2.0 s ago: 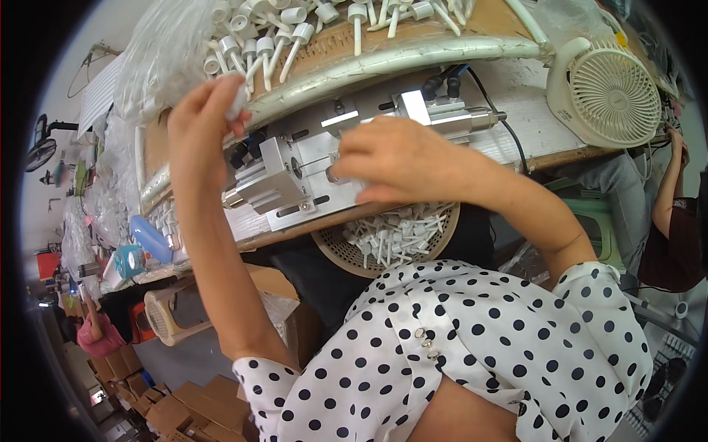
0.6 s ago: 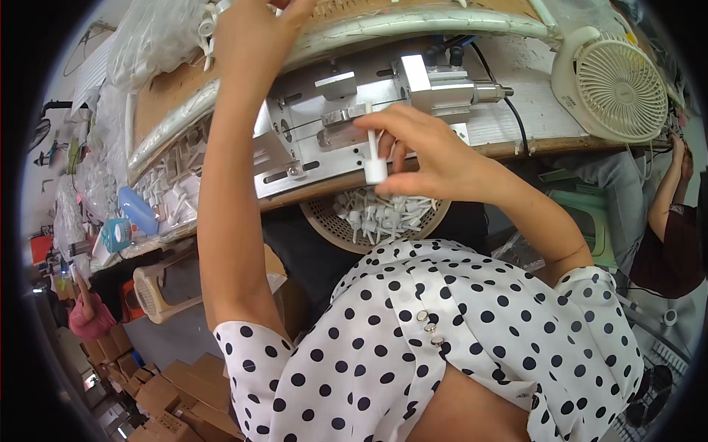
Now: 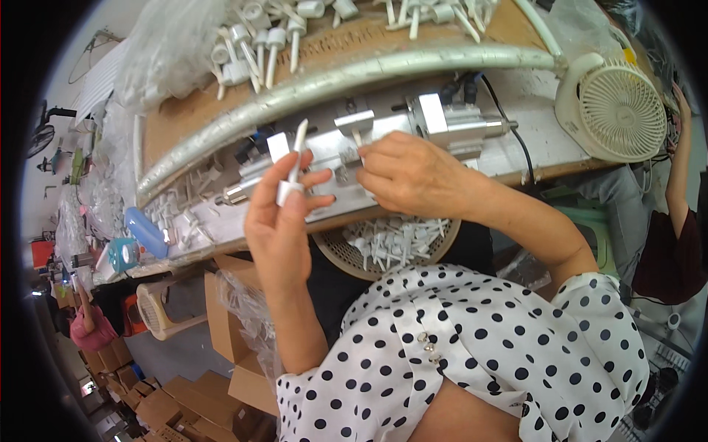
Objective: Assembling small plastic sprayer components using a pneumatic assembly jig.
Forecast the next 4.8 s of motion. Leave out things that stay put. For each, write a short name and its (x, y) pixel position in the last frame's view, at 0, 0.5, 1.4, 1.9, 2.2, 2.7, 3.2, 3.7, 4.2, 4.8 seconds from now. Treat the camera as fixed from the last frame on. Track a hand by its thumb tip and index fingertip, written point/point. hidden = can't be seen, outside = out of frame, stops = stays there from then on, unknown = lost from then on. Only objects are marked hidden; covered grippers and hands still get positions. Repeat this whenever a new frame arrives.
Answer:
white plastic sprayer nozzle: (293, 175) (361, 163) (358, 142) hidden hidden hidden hidden hidden hidden hidden
white plastic sprayer nozzle: (273, 49) (269, 48) (436, 89) (358, 135) (358, 139) hidden hidden hidden hidden hidden
white plastic sprayer nozzle: hidden hidden hidden hidden hidden (360, 172) (359, 146) (382, 222) hidden hidden
white plastic sprayer nozzle: hidden hidden hidden hidden hidden hidden (447, 49) (357, 137) (369, 175) hidden
white plastic sprayer nozzle: hidden hidden hidden hidden hidden hidden hidden (287, 32) (344, 195) (361, 141)
left hand: (293, 191)/(290, 155) (373, 197)/(361, 170) (383, 183)/(371, 154) (300, 26)/(273, 30) (247, 47)/(237, 43) (361, 201)/(364, 172) (371, 199)/(376, 167) (299, 31)/(288, 18) (358, 198)/(349, 179) (386, 184)/(378, 164)
right hand: (378, 187)/(379, 179) (288, 44)/(288, 43) (427, 114)/(404, 63) (371, 192)/(378, 180) (369, 195)/(376, 180) (423, 20)/(415, 5) (462, 74)/(435, 39) (371, 194)/(378, 178) (407, 41)/(392, 28) (452, 96)/(423, 57)

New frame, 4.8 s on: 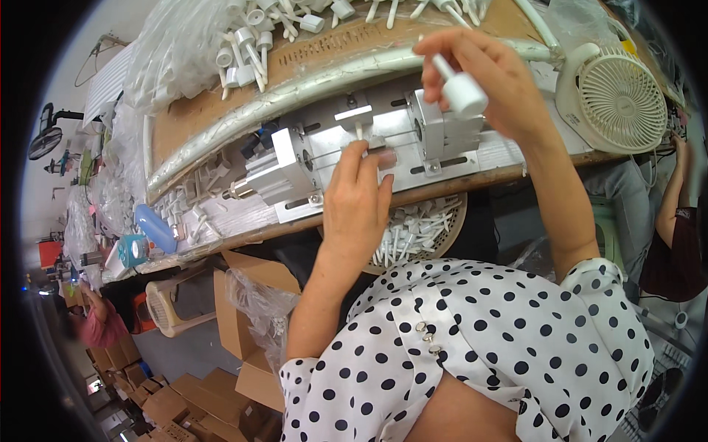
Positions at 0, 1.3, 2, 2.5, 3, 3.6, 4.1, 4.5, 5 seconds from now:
white plastic sprayer nozzle: hidden hidden (384, 175) (359, 134) (382, 179) hidden hidden hidden hidden
white plastic sprayer nozzle: hidden hidden hidden (255, 44) (263, 84) (358, 135) (379, 185) hidden hidden
white plastic sprayer nozzle: hidden hidden hidden hidden hidden hidden (397, 144) (353, 137) (378, 183)
white plastic sprayer nozzle: hidden hidden hidden hidden hidden hidden hidden (254, 76) (357, 161)
left hand: (386, 177)/(377, 158) (379, 184)/(369, 162) (257, 84)/(264, 67) (264, 49)/(264, 38) (267, 91)/(253, 73) (388, 173)/(376, 151) (370, 190)/(360, 175) (264, 68)/(256, 62) (366, 173)/(352, 154)
right hand: (441, 88)/(413, 52) (442, 1)/outside (393, 192)/(381, 167) (374, 182)/(361, 169) (389, 14)/(380, 4) (391, 22)/(386, 1) (402, 163)/(396, 136) (364, 192)/(370, 175) outside

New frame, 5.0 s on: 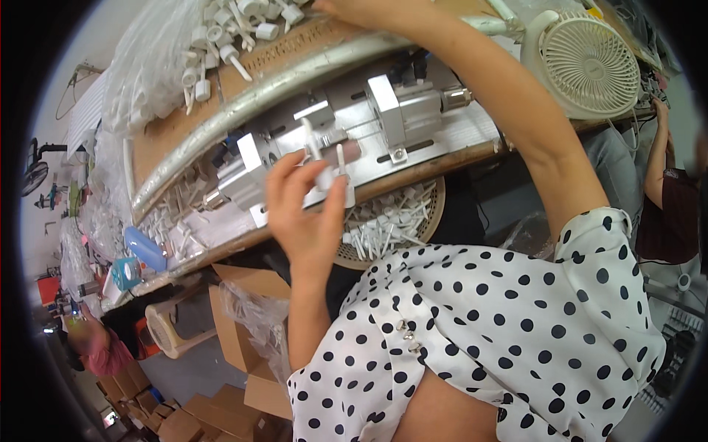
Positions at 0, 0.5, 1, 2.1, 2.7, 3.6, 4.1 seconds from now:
white plastic sprayer nozzle: (320, 164) (322, 141) (358, 206) hidden hidden hidden hidden
white plastic sprayer nozzle: hidden (324, 6) (354, 23) (338, 194) hidden hidden hidden
white plastic sprayer nozzle: (233, 59) (233, 59) (236, 73) (315, 178) (323, 136) hidden hidden
white plastic sprayer nozzle: hidden hidden hidden (359, 16) (365, 72) (335, 166) hidden
white plastic sprayer nozzle: hidden hidden hidden hidden hidden (249, 140) (324, 142)
left hand: (332, 174)/(316, 157) (351, 176)/(338, 157) (229, 78)/(234, 68) (332, 192)/(318, 168) (347, 167)/(332, 147) (258, 151)/(250, 136) (349, 169)/(341, 158)
right hand: (325, 0)/outside (339, 5)/(340, 0) (367, 20)/(357, 17) (353, 24)/(343, 9) (376, 78)/(356, 66) (295, 85)/(304, 57) (319, 73)/(328, 52)

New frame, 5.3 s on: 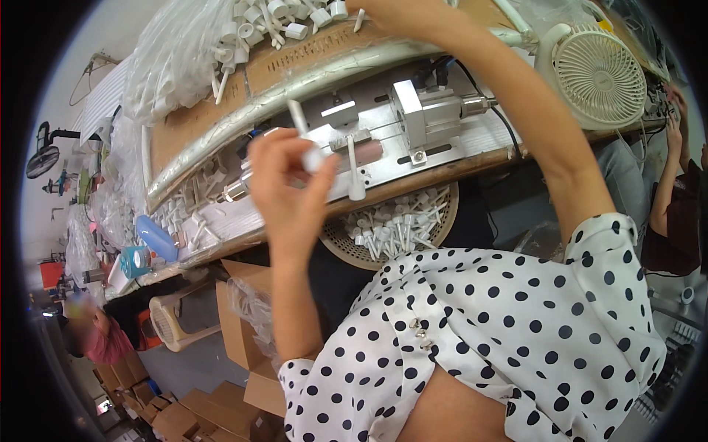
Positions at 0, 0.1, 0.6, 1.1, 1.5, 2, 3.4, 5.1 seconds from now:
white plastic sprayer nozzle: (309, 144) (342, 158) (341, 136) hidden hidden hidden hidden hidden
white plastic sprayer nozzle: hidden hidden (398, 55) (341, 137) (340, 137) hidden hidden hidden
white plastic sprayer nozzle: hidden hidden hidden (213, 52) (231, 76) (344, 167) hidden hidden
white plastic sprayer nozzle: hidden hidden hidden hidden hidden (372, 7) (350, 166) hidden
left hand: (326, 156)/(303, 147) (359, 173)/(342, 162) (370, 172)/(355, 157) (218, 52)/(205, 49) (234, 66)/(222, 64) (354, 190)/(349, 166) (284, 151)/(278, 138) (280, 81)/(273, 68)
right hand: (352, 20)/(345, 12) (356, 18)/(361, 9) (389, 52)/(372, 54) (364, 182)/(367, 170) (359, 182)/(358, 168) (371, 6)/outside (351, 56)/(342, 44) (361, 170)/(364, 166)

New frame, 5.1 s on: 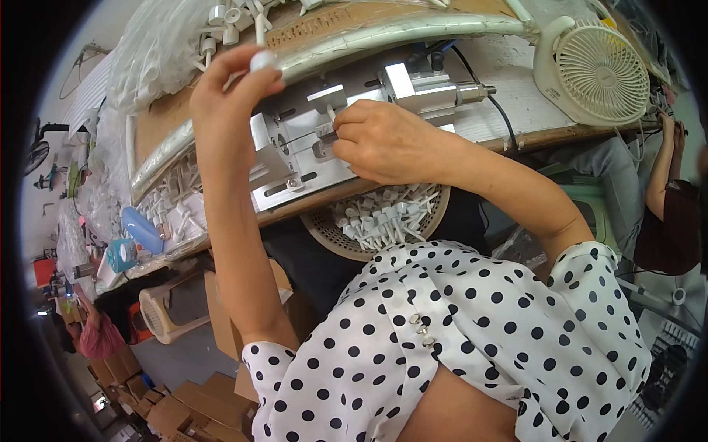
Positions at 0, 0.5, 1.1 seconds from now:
white plastic sprayer nozzle: (332, 114) (349, 157) hidden
white plastic sprayer nozzle: (262, 57) (326, 152) (331, 125)
white plastic sprayer nozzle: hidden outside (401, 3)
left hand: (270, 59)/(263, 47) (334, 174)/(329, 151) (352, 169)/(347, 147)
right hand: (351, 155)/(356, 151) outside (405, 8)/outside

